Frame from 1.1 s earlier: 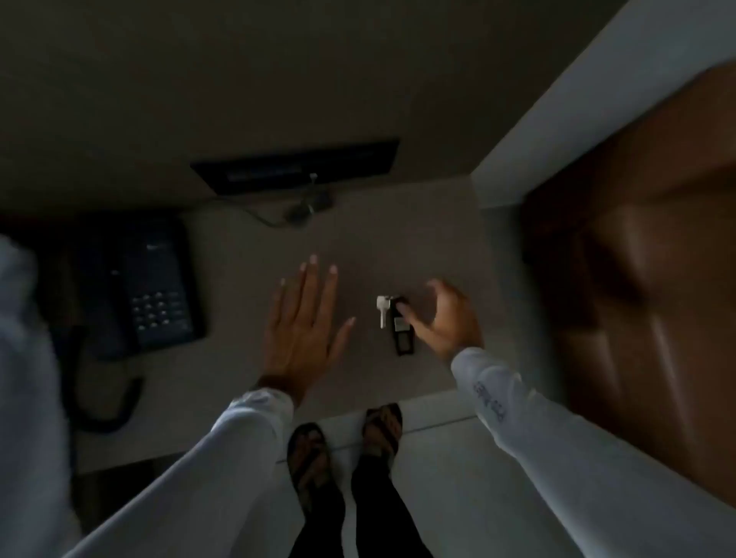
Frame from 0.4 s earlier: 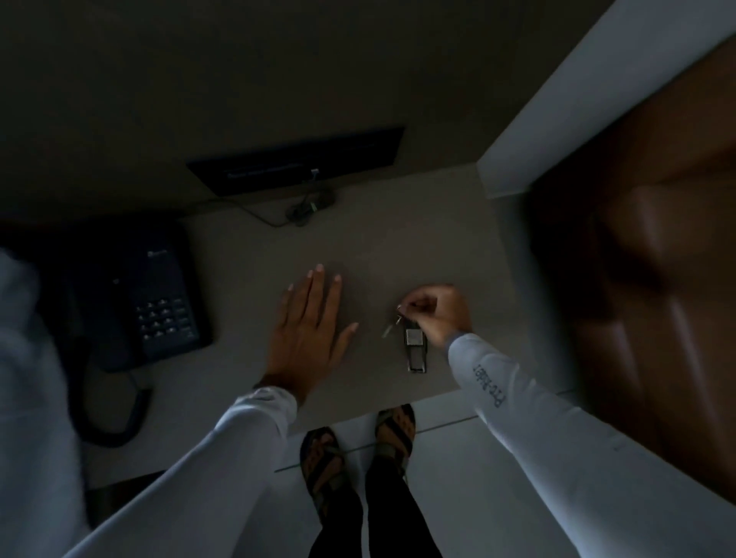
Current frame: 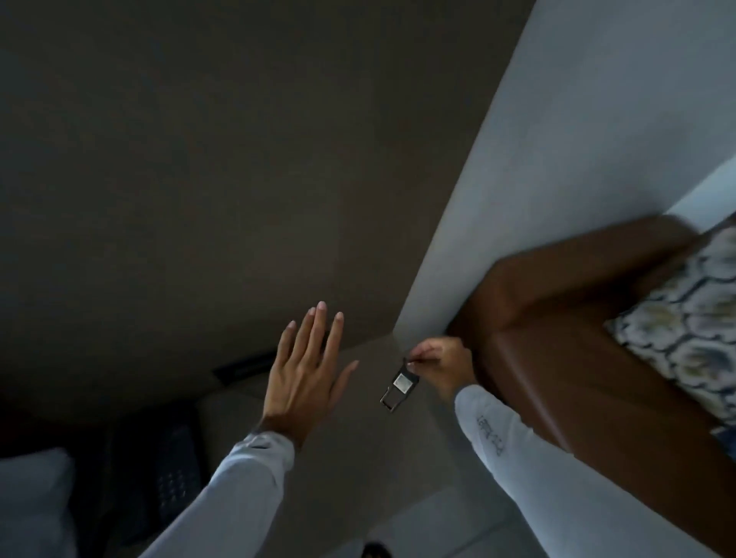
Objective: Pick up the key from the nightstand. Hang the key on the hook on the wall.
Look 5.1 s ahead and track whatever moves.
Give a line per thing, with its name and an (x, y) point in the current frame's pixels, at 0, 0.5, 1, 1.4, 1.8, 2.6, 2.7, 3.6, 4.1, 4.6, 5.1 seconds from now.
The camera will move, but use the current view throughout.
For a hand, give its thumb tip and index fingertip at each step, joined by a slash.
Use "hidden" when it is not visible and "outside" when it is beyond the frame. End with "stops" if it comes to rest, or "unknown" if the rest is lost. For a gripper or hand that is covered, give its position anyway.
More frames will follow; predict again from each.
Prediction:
silver key with black keychain: (403, 383) outside hidden hidden hidden hidden hidden hidden hidden hidden hidden
left hand: (352, 356)/(332, 317) outside unknown
right hand: (415, 375)/(416, 366) outside unknown

